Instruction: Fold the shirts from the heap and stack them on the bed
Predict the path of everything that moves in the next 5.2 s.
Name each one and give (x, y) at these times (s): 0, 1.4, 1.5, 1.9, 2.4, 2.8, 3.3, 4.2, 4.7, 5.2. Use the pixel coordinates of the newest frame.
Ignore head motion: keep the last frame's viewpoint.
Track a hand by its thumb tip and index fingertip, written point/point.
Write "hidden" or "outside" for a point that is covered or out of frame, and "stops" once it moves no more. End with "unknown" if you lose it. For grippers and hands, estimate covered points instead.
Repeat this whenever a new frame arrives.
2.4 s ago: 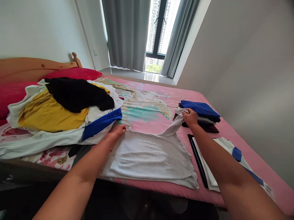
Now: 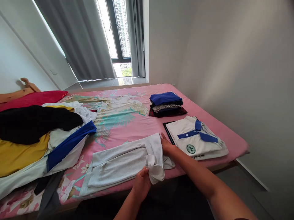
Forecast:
light grey long-sleeved shirt: (126, 164) (128, 165) (129, 166) (130, 168) (133, 169) (132, 168) (131, 167) stops
left hand: (149, 167)/(153, 165) outside outside outside/(166, 217) outside (168, 215)/(166, 217) outside (166, 210)/(166, 215) (162, 203)/(164, 208) (165, 219)/(165, 207)
right hand: (154, 148)/(151, 139) (166, 150)/(164, 147) (176, 165)/(173, 163) (175, 210)/(166, 205) outside/(177, 210) outside/(177, 210) outside/(173, 213) (171, 176)/(170, 177) (173, 170)/(173, 176) (178, 212)/(172, 210)

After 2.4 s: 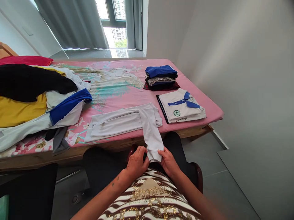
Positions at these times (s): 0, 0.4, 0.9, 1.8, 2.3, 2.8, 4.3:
left hand: (147, 156)/(147, 153) (151, 149)/(149, 152) (150, 155)/(151, 153) (149, 148)/(149, 152) (147, 144)/(149, 148) (148, 149)/(149, 146) (99, 117)/(98, 118)
right hand: (158, 150)/(157, 146) (157, 151)/(157, 146) (155, 152)/(154, 150) (156, 129)/(155, 132) (158, 126)/(158, 131) (157, 145)/(153, 146) (148, 129)/(149, 132)

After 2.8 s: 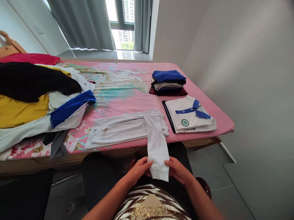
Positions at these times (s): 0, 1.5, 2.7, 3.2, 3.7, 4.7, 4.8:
left hand: (154, 164)/(155, 159) (102, 122)/(100, 123) (134, 128)/(138, 127) (137, 125)/(139, 126) (138, 126)/(139, 128) (123, 125)/(120, 118) (122, 127)/(118, 120)
right hand: (165, 160)/(160, 160) (156, 140)/(155, 143) (149, 109)/(149, 108) (150, 108)/(150, 110) (149, 106)/(150, 109) (135, 120)/(138, 115) (135, 123)/(138, 116)

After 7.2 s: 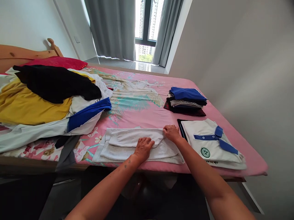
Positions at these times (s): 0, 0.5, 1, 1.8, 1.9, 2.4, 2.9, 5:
light grey long-sleeved shirt: (139, 145) (138, 145) (140, 145) (140, 147) (140, 147) (141, 146) (139, 147) (162, 139)
left hand: (149, 146)/(155, 144) (152, 150)/(156, 147) (136, 140)/(133, 131) (119, 139)/(119, 132) (116, 137)/(116, 132) (116, 133)/(116, 129) (104, 136)/(106, 133) (163, 131)/(162, 124)
right hand: (165, 130)/(164, 131) (165, 130)/(163, 129) (157, 135)/(162, 130) (146, 141)/(149, 133) (146, 141)/(149, 133) (146, 141)/(149, 132) (137, 141)/(140, 133) unknown

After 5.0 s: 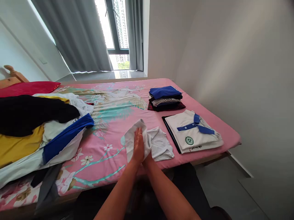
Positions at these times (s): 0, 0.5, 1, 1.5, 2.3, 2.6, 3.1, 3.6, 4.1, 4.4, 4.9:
light grey long-sleeved shirt: (148, 142) (153, 143) (153, 145) (153, 145) (149, 147) (149, 147) (150, 148) (149, 149) (124, 118) (132, 140) (134, 153)
left hand: (146, 135)/(146, 128) (156, 138)/(155, 132) (156, 140)/(154, 134) (162, 145)/(155, 134) (153, 160)/(148, 144) (150, 165)/(145, 150) (139, 165)/(129, 156) (137, 163)/(137, 159) (112, 132)/(118, 126) (120, 161)/(127, 154) (123, 176)/(129, 168)

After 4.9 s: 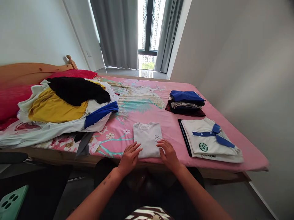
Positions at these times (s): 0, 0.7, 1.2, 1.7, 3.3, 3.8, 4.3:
left hand: (138, 154)/(143, 149) (147, 138)/(145, 131) (142, 131)/(139, 125) (138, 124)/(142, 123) (136, 135)/(133, 141) (134, 135)/(131, 139) (135, 127)/(132, 133)
right hand: (161, 150)/(156, 147) (151, 135)/(150, 130) (153, 133)/(158, 127) (153, 133)/(157, 127) (161, 137)/(162, 140) unknown

